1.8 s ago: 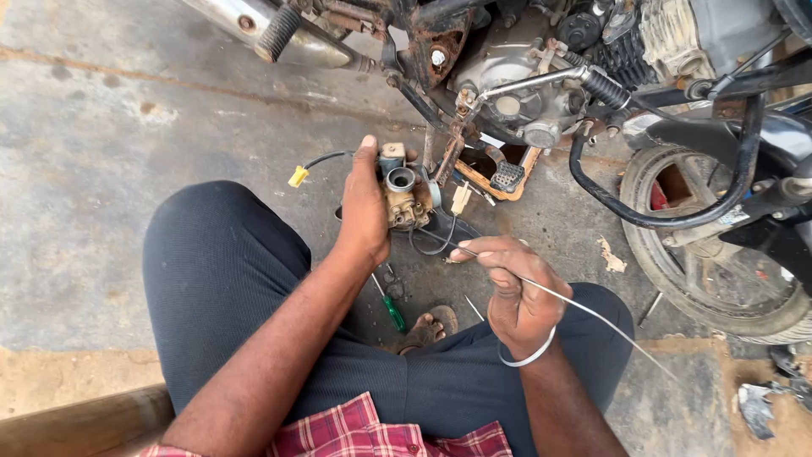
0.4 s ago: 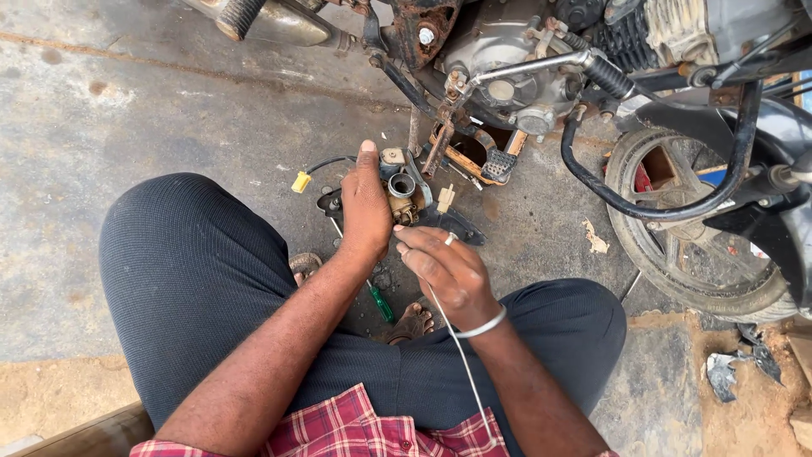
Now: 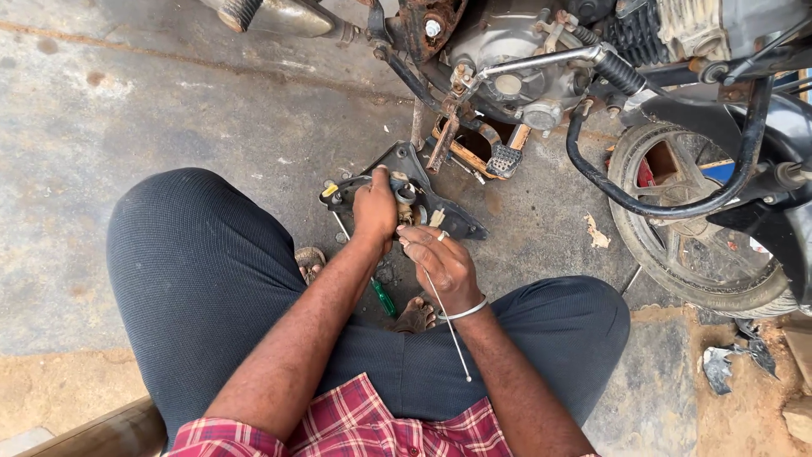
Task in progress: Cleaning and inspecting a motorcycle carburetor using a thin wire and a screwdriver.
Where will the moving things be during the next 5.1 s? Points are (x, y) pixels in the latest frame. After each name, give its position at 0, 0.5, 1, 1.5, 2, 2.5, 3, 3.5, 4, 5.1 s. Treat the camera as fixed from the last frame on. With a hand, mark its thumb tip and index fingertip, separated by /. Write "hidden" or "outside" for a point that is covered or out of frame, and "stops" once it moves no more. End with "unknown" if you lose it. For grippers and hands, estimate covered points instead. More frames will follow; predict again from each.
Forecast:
carburetor with yellow connector lead: (405, 204) (408, 206) (412, 205) (408, 206) (409, 197) (395, 185) (389, 175) (386, 171) (455, 184) (483, 212)
long thin metal wire: (440, 305) (465, 279) (456, 246) (527, 231) (529, 234) (446, 267) (393, 287) hidden hidden hidden
left hand: (378, 166)/(395, 190) (392, 176)/(398, 200) (400, 172)/(416, 198) (393, 168)/(413, 188) (389, 157)/(416, 173) (366, 144)/(400, 157) (349, 138)/(382, 141) (340, 137)/(372, 136) (476, 192)/(467, 157) (495, 240)/(502, 212)
right hand: (408, 242)/(411, 244) (419, 249)/(413, 242) (425, 236)/(427, 236) (454, 219)/(464, 221) (459, 223)/(471, 221) (438, 255)/(434, 252) (400, 295)/(403, 285) (459, 257)/(462, 250) (468, 200)/(432, 195) (432, 227)/(443, 193)

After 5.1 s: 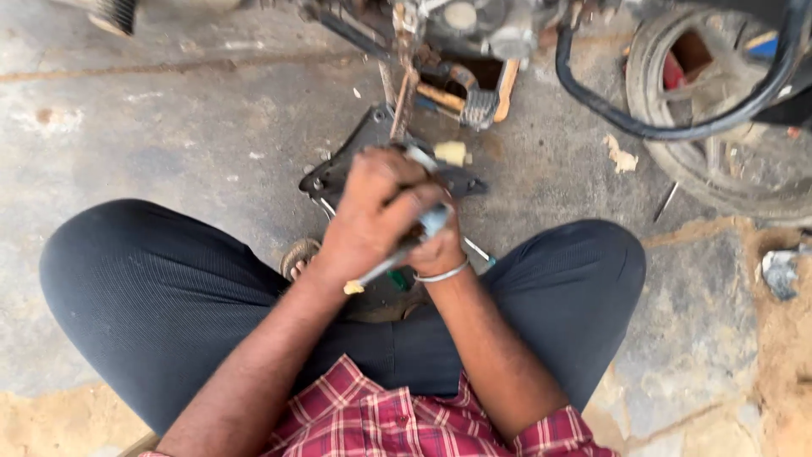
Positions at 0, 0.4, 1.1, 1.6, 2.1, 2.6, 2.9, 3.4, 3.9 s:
carburetor with yellow connector lead: (419, 197) (337, 181) (259, 202) (138, 178) (193, 205) (180, 204) (176, 199) (180, 205) (209, 210)
left hand: (440, 226)/(440, 194) (280, 149)/(312, 134) (201, 172)/(238, 162) (54, 178)/(106, 155) (136, 195)/(171, 176) (115, 198)/(154, 177) (115, 192)/(152, 171) (108, 195)/(152, 174) (149, 196)/(182, 178)
right hand: (374, 216)/(382, 173) (414, 164)/(389, 162) (342, 174)/(322, 175) (296, 166)/(260, 159) (235, 188)/(201, 162) (220, 193)/(188, 170) (253, 196)/(215, 181) (338, 249)/(323, 227) (353, 311)/(384, 280)

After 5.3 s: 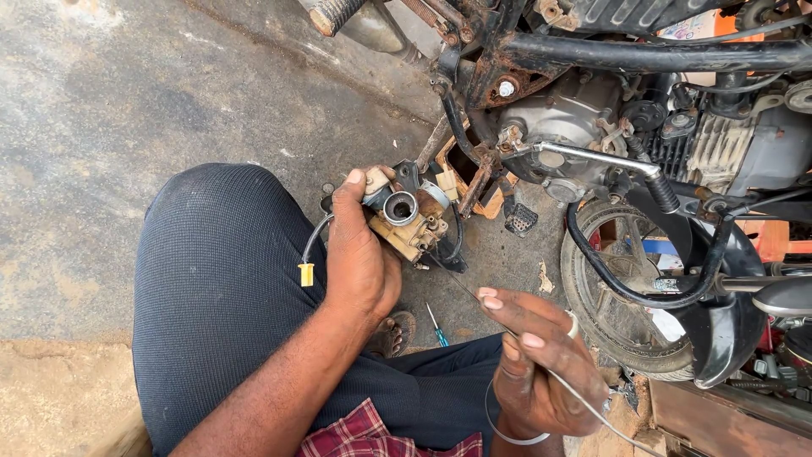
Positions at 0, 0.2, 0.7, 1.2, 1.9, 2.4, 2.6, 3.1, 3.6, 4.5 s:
carburetor with yellow connector lead: (406, 220) (403, 217) (410, 223) (411, 223) (409, 222) (407, 222) (406, 223) (434, 251) (452, 249) (540, 305)
long thin metal wire: (558, 377) (573, 368) (562, 379) (578, 383) (588, 384) (621, 383) (632, 345) hidden hidden (537, 320)
left hand: (351, 176)/(387, 179) (350, 176)/(387, 177) (358, 180)/(393, 181) (360, 179)/(396, 181) (357, 177)/(394, 179) (356, 179)/(393, 180) (353, 177)/(396, 181) (410, 188)/(448, 199) (437, 215)/(445, 213) (526, 333)/(556, 324)
right hand: (513, 349)/(535, 328) (547, 346)/(575, 335) (503, 331)/(524, 312) (499, 325)/(519, 306) (508, 331)/(529, 312) (541, 334)/(579, 321) (622, 350)/(632, 315) (451, 243)/(448, 226) (519, 274)/(518, 263) (485, 272)/(474, 262)

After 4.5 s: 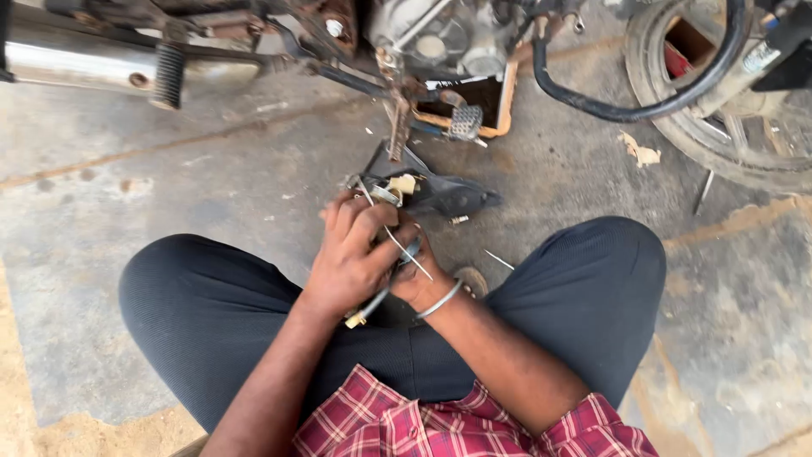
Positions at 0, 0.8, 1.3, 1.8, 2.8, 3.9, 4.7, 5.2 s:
carburetor with yellow connector lead: (387, 222) (355, 223) (300, 219) (283, 220) (173, 229) (220, 217) (240, 229) (239, 231)
long thin metal wire: (393, 237) (320, 170) (253, 212) (220, 209) (161, 202) (235, 172) (382, 203) (309, 286)
left hand: (403, 253)/(410, 231) (395, 247)/(371, 217) (229, 199)/(272, 184) (220, 194)/(260, 184) (113, 235)/(146, 212) (158, 190)/(199, 184) (181, 209)/(223, 194) (178, 210)/(223, 196)
right hand: (390, 212)/(363, 210) (390, 210)/(365, 213) (387, 196)/(360, 203) (380, 191)/(357, 197) (406, 249)/(409, 250) (282, 178)/(259, 160) (371, 202)/(383, 188) (274, 280)/(287, 253)

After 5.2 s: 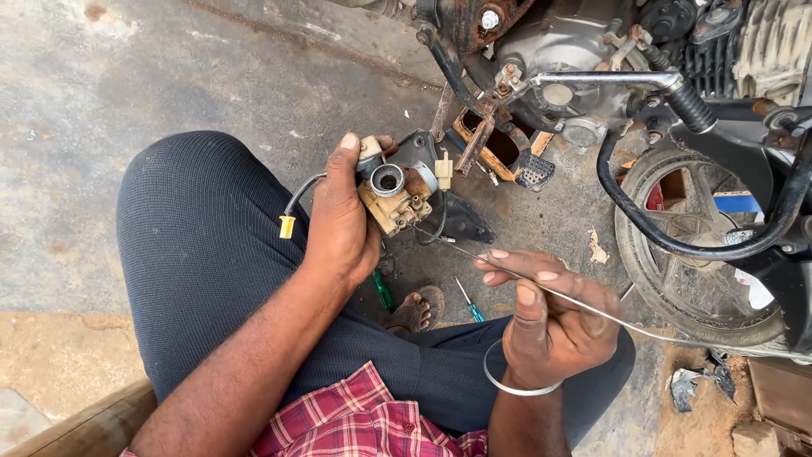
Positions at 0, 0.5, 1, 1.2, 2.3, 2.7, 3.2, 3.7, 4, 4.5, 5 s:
carburetor with yellow connector lead: (393, 193) (396, 194) (400, 195) (399, 197) (417, 221) (416, 231) stops
long thin metal wire: (603, 314) (579, 331) (574, 333) (597, 349) (602, 269) (608, 249) (513, 280) (505, 308) (468, 302) (494, 276) (517, 291)
left hand: (345, 139)/(390, 148) (350, 143)/(392, 148) (352, 144)/(396, 152) (353, 146)/(396, 152) (376, 172)/(418, 181) (382, 176)/(426, 192) (382, 178)/(423, 189) (387, 180)/(428, 191) (390, 181)/(429, 191) (385, 184)/(422, 191) (385, 184)/(421, 192)
right hand: (528, 285)/(557, 267) (492, 283)/(512, 267) (486, 283)/(507, 268) (502, 295)/(522, 280) (609, 267)/(632, 263) (623, 245)/(645, 241) (520, 316)/(505, 250) (492, 319)/(482, 279) (449, 293)/(445, 265) (430, 261)/(441, 237) (452, 273)/(467, 252)

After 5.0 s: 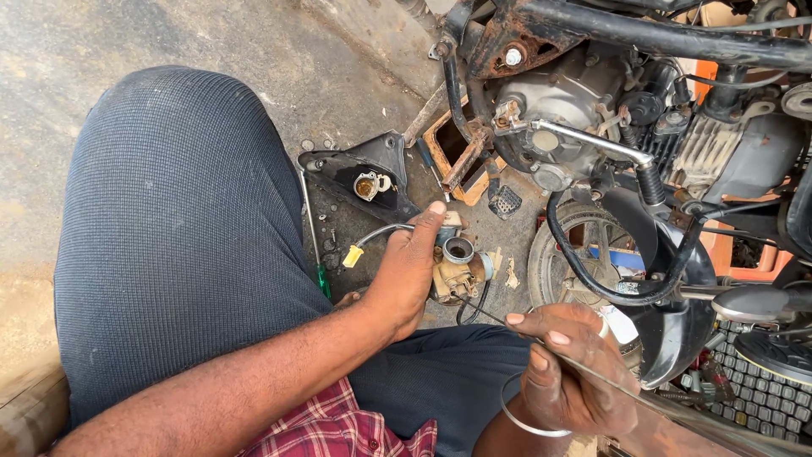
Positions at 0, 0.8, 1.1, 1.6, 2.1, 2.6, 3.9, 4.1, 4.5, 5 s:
long thin metal wire: (615, 386) (612, 390) (620, 389) (637, 381) (623, 376) (641, 392) (515, 368) (537, 339) (648, 357) (613, 390)
left hand: (436, 208)/(463, 226) (433, 209)/(462, 226) (436, 209)/(461, 227) (440, 209)/(463, 233) (440, 213)/(464, 235) (438, 213)/(460, 235) (440, 219)/(455, 244) (440, 220)/(455, 247) (441, 220)/(458, 246) (445, 222)/(467, 249)
right hand: (535, 343)/(556, 327) (531, 343)/(551, 330) (544, 349)/(567, 331) (530, 332)/(552, 320) (524, 333)/(550, 330) (559, 351)/(556, 330) (456, 319)/(472, 312) (480, 311)/(494, 303) (539, 321)/(544, 309) (518, 355)/(527, 330)

